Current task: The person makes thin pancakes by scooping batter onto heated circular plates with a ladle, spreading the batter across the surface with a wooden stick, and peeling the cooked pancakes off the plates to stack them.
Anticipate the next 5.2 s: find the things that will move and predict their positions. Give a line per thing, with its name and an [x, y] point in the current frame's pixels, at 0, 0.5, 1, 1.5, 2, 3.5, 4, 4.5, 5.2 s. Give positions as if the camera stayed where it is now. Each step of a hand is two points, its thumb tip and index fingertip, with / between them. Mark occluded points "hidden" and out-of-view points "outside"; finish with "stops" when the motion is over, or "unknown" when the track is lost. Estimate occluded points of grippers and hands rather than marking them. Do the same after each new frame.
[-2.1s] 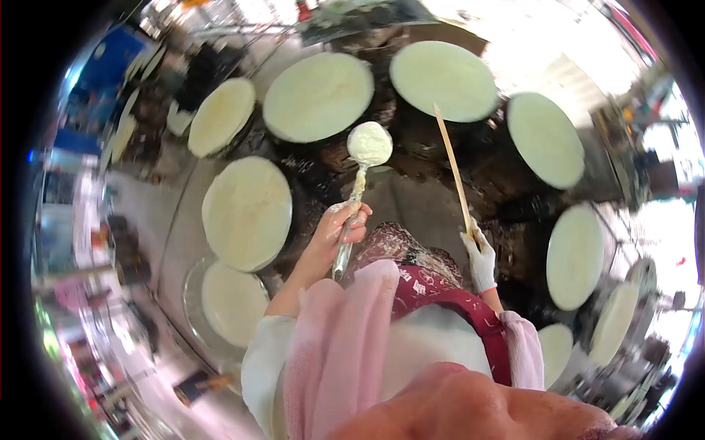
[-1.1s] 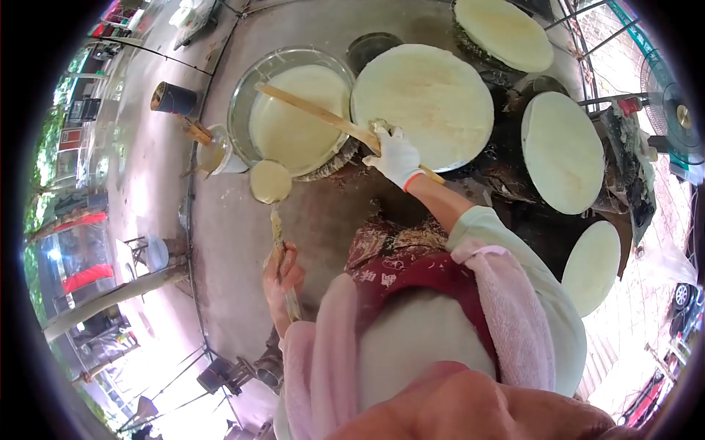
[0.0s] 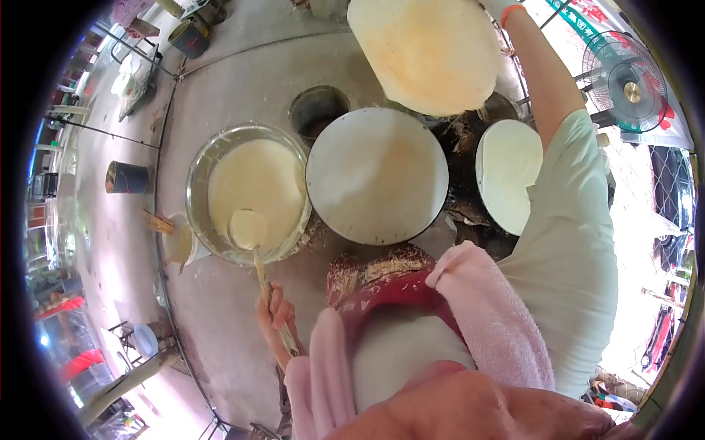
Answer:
metal ladle: [259, 265] [282, 236] [260, 223] [276, 206] [285, 246] [417, 168] [321, 131] [314, 159] [271, 215]
long wooden stick: [445, 93] [490, 97] [488, 112] [379, 195] [329, 268] [444, 187] [444, 187] [422, 193] [414, 153]
thin round pancake: [425, 49] [446, 62] [444, 63] [450, 76] stops
left hand: [263, 295]/[273, 284] [284, 269]/[292, 257] [260, 250]/[270, 245] [264, 226]/[265, 223] [283, 252]/[289, 261] [416, 175]/[417, 181] [342, 179]/[335, 167] [324, 209]/[326, 203] [294, 238]/[298, 241]
right hand: outside [489, 84]/[493, 82] [489, 92]/[493, 92] [376, 258]/[392, 244] [349, 313]/[356, 310] [441, 246]/[449, 239] [442, 233]/[449, 222] [423, 224]/[423, 219] [441, 194]/[438, 182]

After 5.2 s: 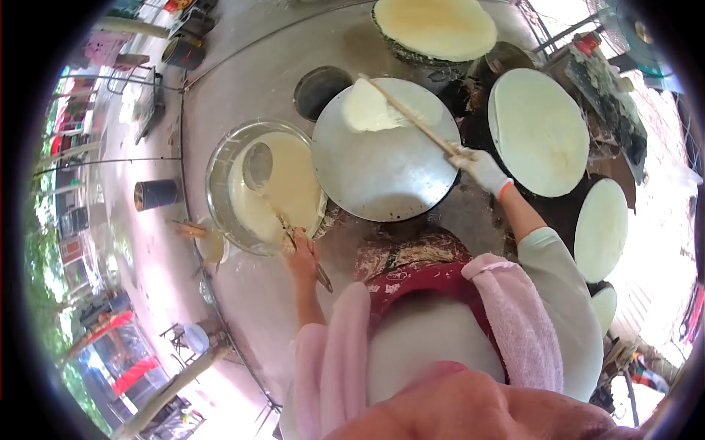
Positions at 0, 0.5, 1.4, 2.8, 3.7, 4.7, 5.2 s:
metal ladle: [275, 211] [289, 226] [299, 201] [242, 268] [292, 280] [316, 270] [357, 165]
long wooden stick: [416, 121] [389, 139] [391, 160] [390, 203] [434, 225] [450, 151] [459, 193]
left hand: [300, 229]/[305, 231] [313, 244]/[318, 250] [313, 221]/[307, 222] [266, 291]/[264, 284] [318, 296]/[318, 298] [342, 290]/[342, 291] [365, 178]/[367, 186]
right hand: [453, 160]/[449, 148] [439, 161]/[430, 151] [454, 150]/[440, 142] [383, 226]/[385, 230] [451, 231]/[459, 229] [465, 201]/[470, 181] [473, 220]/[470, 209]

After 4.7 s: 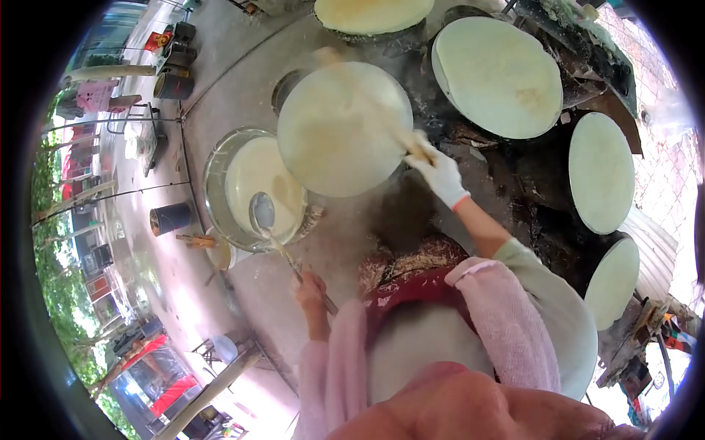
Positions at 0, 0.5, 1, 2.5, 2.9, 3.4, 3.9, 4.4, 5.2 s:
metal ladle: [280, 247] [302, 148] [323, 163] [350, 132] [310, 119] [264, 127] [260, 117] [414, 53] [474, 28]
long wooden stick: [386, 113] [407, 153] [391, 175] [559, 52] outside outside [320, 27] [486, 33] [552, 99]
thin round pancake: [498, 77] [498, 77] [498, 77] [494, 74] [497, 23] outside outside [377, 2] [377, 2]
left hand: [305, 264]/[308, 266] [311, 158]/[316, 165] [330, 163]/[327, 167] [327, 159]/[352, 148] [298, 141]/[314, 133] [258, 151]/[267, 140] [258, 139]/[271, 130] [409, 69]/[428, 81] [479, 57]/[465, 47]
right hand: [413, 159]/[416, 138] [427, 176]/[427, 168] [389, 201]/[389, 193] [549, 68]/[556, 59] outside outside [343, 19]/[337, 15] [506, 67]/[513, 54] [551, 136]/[549, 138]

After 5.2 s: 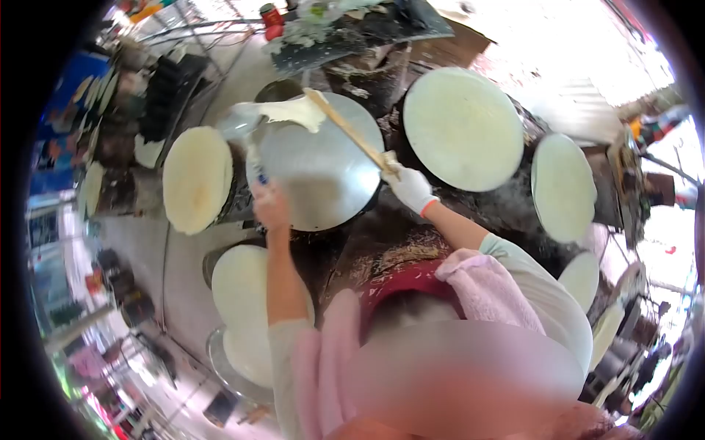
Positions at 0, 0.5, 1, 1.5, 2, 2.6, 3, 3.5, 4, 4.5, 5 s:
metal ladle: [253, 159] [248, 206] [235, 241] [242, 264] [270, 283] [271, 270] [280, 236] [325, 250] [256, 293] [276, 307] [299, 299]
long wooden stick: [358, 140] [317, 148] [323, 129] [310, 154] [317, 148] [310, 157] [320, 151] [362, 172] [332, 188] [351, 175] [358, 196]
left hand: [278, 181]/[264, 181] [264, 231]/[261, 229] [266, 257]/[271, 256] [270, 273]/[274, 271] [293, 289]/[300, 289] [297, 279]/[305, 286] [297, 254]/[295, 262] [333, 283]/[326, 279] [286, 315]/[285, 311] [307, 324]/[305, 321] [329, 309]/[333, 308]
right hand: [384, 175]/[386, 173] [353, 181]/[356, 171] [363, 155]/[363, 148] [355, 153]/[355, 154] [359, 130]/[346, 128] [354, 126]/[344, 128] [358, 130]/[346, 130] [392, 197]/[388, 201] [348, 219]/[357, 218] [374, 205]/[383, 203] [400, 193]/[411, 191]

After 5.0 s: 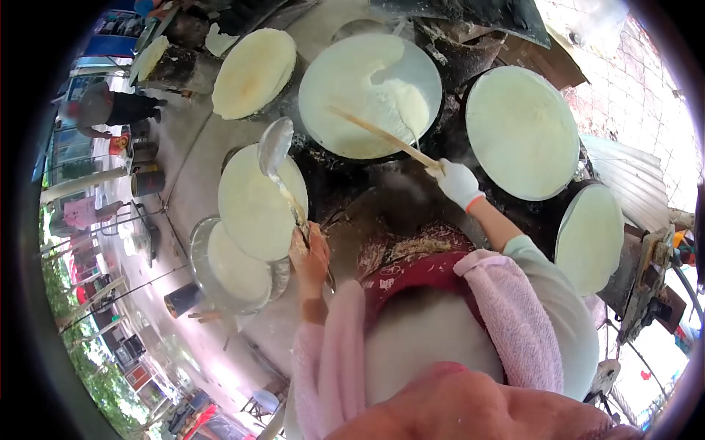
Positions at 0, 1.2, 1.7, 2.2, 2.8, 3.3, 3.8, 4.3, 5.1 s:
metal ladle: [290, 201] [322, 172] [334, 171] [356, 90] [356, 121] [332, 129] [419, 167] [567, 260] [562, 332]
long wooden stick: [394, 141] [438, 76] [431, 107] [446, 107] [412, 127] [410, 171] [542, 280] [580, 318] [512, 403]
left hand: [313, 225]/[318, 227] [345, 203]/[349, 207] [352, 184]/[357, 190] [365, 101]/[365, 107] [349, 130]/[348, 133] [316, 144]/[321, 144] [398, 171]/[409, 178] [550, 265]/[552, 271] [559, 326]/[553, 334]
right hand: [435, 156]/[446, 161] [443, 111]/[442, 97] [459, 133]/[453, 130] [463, 150]/[460, 140] [435, 154]/[429, 140] [430, 189]/[431, 171] [511, 301]/[521, 295] [552, 332]/[558, 331] [476, 397]/[477, 396]

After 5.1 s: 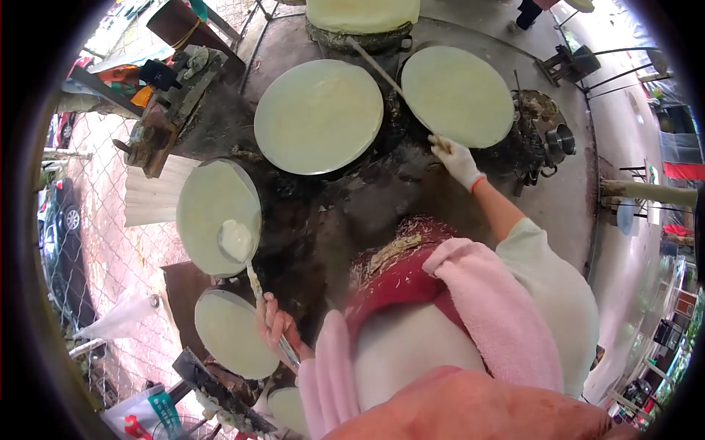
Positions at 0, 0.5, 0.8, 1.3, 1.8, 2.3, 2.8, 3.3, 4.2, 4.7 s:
metal ladle: [256, 285] [289, 233] [293, 246] [287, 255] [236, 272] [269, 236] [358, 148] [358, 155] [267, 278] [262, 351]
long wooden stick: [397, 88] [373, 53] [338, 39] [323, 56] [354, 89] [414, 112] [518, 74] [493, 51] [462, 146] [265, 174]
left hand: [257, 308]/[266, 299] [289, 272]/[305, 259] [303, 288]/[317, 272] [295, 291]/[312, 276] [240, 300]/[252, 292] [261, 265]/[279, 260] [337, 192]/[367, 183] [348, 193]/[370, 185] [273, 303]/[289, 298] [274, 364]/[284, 356]
right hand: [432, 149]/[433, 140] [396, 82]/[392, 75] [368, 58]/[364, 56] [346, 70]/[347, 64] [369, 129]/[380, 119] [439, 164]/[446, 147] [523, 110]/[524, 104] [501, 77]/[497, 75] [438, 159]/[443, 156] [308, 210]/[305, 200]

